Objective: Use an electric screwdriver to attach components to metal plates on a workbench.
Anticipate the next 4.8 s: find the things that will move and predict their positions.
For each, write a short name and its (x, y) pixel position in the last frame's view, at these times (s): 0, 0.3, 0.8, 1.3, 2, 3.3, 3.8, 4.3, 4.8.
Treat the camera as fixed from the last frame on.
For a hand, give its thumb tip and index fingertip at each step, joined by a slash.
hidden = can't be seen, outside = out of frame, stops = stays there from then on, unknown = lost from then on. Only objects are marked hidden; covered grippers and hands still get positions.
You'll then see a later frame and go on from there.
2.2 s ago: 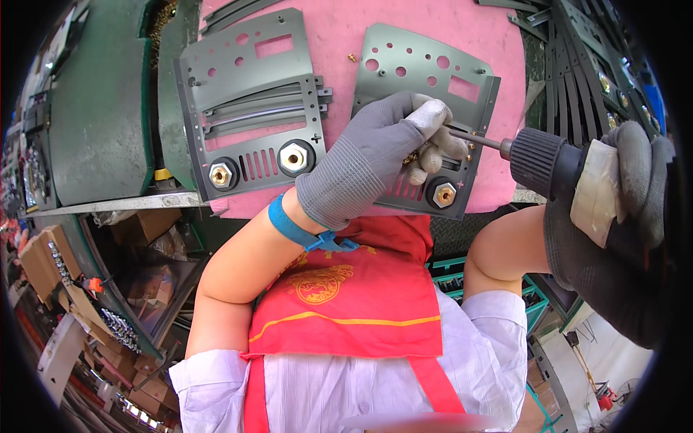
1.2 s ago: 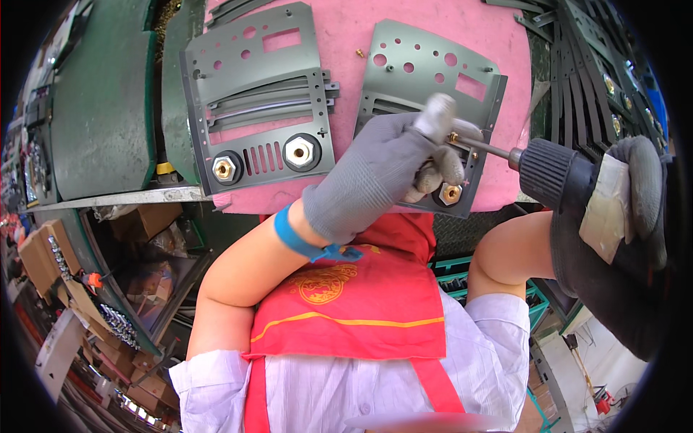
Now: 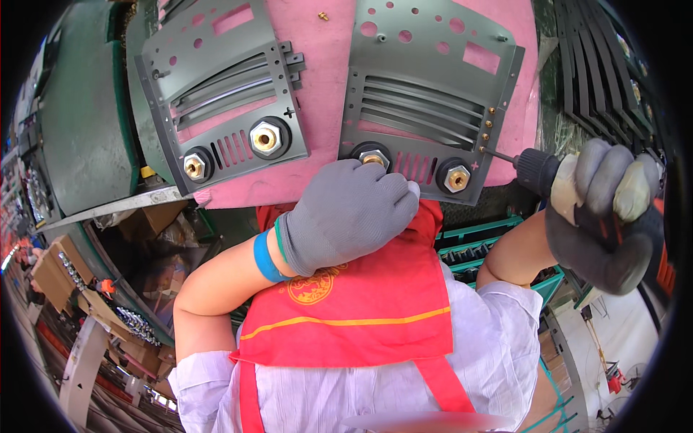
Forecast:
orange and black electric screwdriver: (601, 206) (607, 210) hidden hidden (594, 233) outside outside outside outside
left hand: (394, 204)/(403, 190) (397, 203)/(411, 189) (448, 213)/(432, 191) (278, 151)/(272, 117) (299, 155)/(283, 105) (248, 191)/(236, 173) (242, 173)/(226, 147) (263, 60)/(255, 17) (220, 56)/(246, 29)
right hand: (629, 259)/(623, 202) (614, 296)/(625, 223) unknown

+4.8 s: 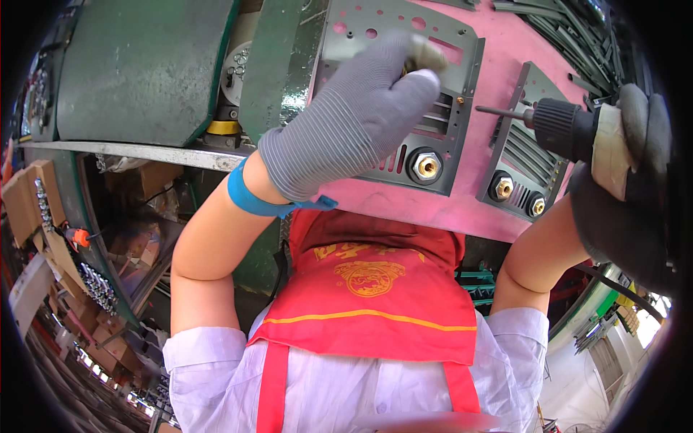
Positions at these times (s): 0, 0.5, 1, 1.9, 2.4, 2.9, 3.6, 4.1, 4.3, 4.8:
orange and black electric screwdriver: (617, 146) (626, 187) (619, 201) (596, 125) (596, 119) hidden hidden hidden hidden hidden
handful of brass screws: hidden (416, 138) (422, 151) hidden hidden (403, 157) (433, 148) (439, 157) hidden hidden
left hand: (433, 78)/(444, 65) (445, 70)/(461, 114) (447, 68)/(464, 141) (391, 202)/(398, 182) (388, 206)/(400, 182) (420, 128)/(444, 121) (459, 103)/(473, 109) (459, 97)/(473, 132) (461, 101)/(477, 135) (465, 108)/(470, 160)
right hand: (653, 167)/(640, 137) (665, 195)/(637, 113) (663, 205)/(637, 112) (645, 127)/(591, 67) (630, 114)/(590, 92) unknown

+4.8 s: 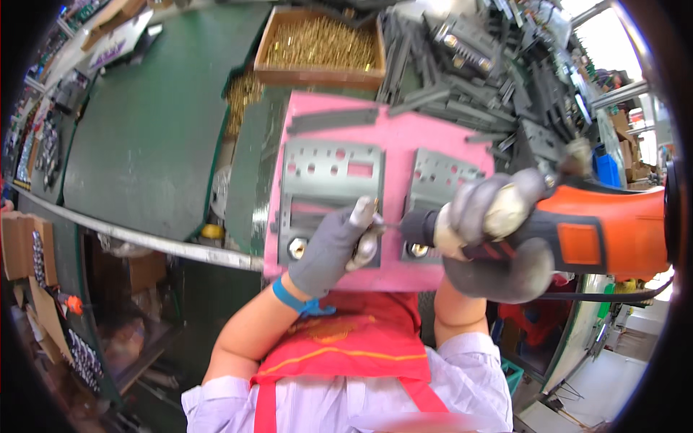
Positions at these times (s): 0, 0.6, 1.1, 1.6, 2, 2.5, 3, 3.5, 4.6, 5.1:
orange and black electric screwdriver: (563, 236) (454, 207) (443, 198) (444, 192) (426, 181) (544, 213) (564, 215) (563, 229) (439, 220) (438, 212)
handful of brass screws: hidden hidden hidden hidden hidden (330, 244) (358, 233) (358, 239) hidden hidden
left hand: (363, 196)/(382, 230) (321, 276)/(317, 260) (320, 278)/(316, 261) (321, 281)/(316, 266) (322, 279)/(316, 266) (334, 222)/(352, 211) (363, 191)/(384, 206) (362, 198)/(383, 219) (317, 283)/(310, 267) (315, 283)/(308, 267)
right hand: (544, 258)/(505, 219) (491, 206)/(459, 185) (447, 166)/(426, 163) (455, 177)/(431, 181) (432, 199)/(417, 182) (501, 224)/(476, 198) (521, 231)/(489, 195) (527, 242)/(491, 207) (481, 235)/(462, 205) (477, 224)/(456, 198)

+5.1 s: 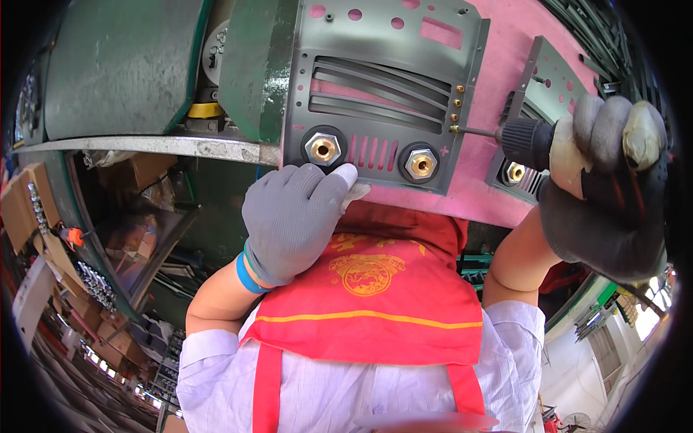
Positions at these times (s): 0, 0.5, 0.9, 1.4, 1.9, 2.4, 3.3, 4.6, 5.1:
orange and black electric screwdriver: (606, 173) (601, 167) (596, 173) (596, 189) (634, 216) (650, 235) (648, 241) (639, 181) (610, 167)
gray metal plate with slats and two brass sockets: (381, 89) (381, 89) (381, 89) (381, 89) (443, 99) (462, 88) (462, 88) (480, 111) (473, 121)
left hand: (355, 192)/(347, 171) (355, 193)/(347, 173) (354, 203)/(349, 181) (355, 198)/(349, 177) (424, 192)/(419, 169) (436, 91)/(459, 85) (419, 57)/(471, 100) (413, 123)/(411, 71) (410, 130)/(405, 100)
right hand: (655, 250)/(635, 171) (640, 284)/(631, 191) (624, 304)/(624, 201) (569, 336)/(591, 220) unknown

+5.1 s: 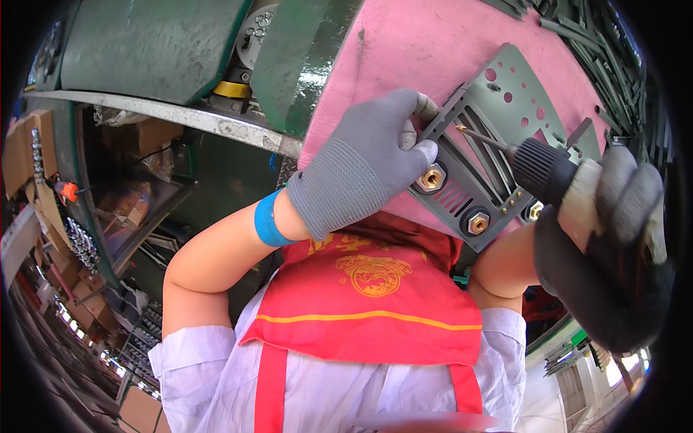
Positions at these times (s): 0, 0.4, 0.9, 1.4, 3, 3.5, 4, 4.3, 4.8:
orange and black electric screwdriver: (606, 216) (578, 192) (583, 210) (625, 246) (616, 208) (594, 176) (597, 175) (635, 220) (633, 218)
left hand: (431, 149)/(432, 119) (435, 145)/(436, 118) (433, 135)/(435, 105) (425, 74)/(449, 113) (441, 142)/(452, 100) (440, 144)/(441, 109) (436, 139)/(440, 108) (419, 92)/(449, 87) (431, 68)/(457, 74)

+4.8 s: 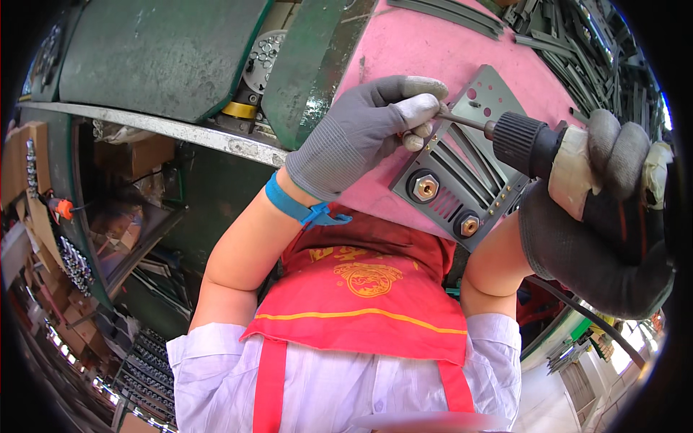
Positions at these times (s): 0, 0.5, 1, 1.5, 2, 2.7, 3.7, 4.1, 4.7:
orange and black electric screwdriver: (596, 184) (597, 190) (607, 193) (590, 178) (565, 147) (594, 169) (609, 193) (602, 171) (579, 141)
handful of brass screws: hidden (403, 143) (394, 112) hidden hidden hidden (412, 146) hidden hidden
left hand: (421, 90)/(442, 94) (425, 82)/(450, 117) (437, 116)/(434, 101) (436, 145)/(440, 108) (437, 143)/(436, 117) (427, 105)/(438, 107) (434, 78)/(464, 122) (443, 148)/(447, 97) (438, 143)/(443, 109)
right hand: (645, 309)/(651, 235) (637, 308)/(647, 232) (636, 286)/(647, 232) (636, 215)/(622, 171) (623, 169)/(592, 134) (650, 219)/(624, 169) (648, 306)/(645, 235) (644, 225)/(629, 176) (601, 145)/(575, 113)

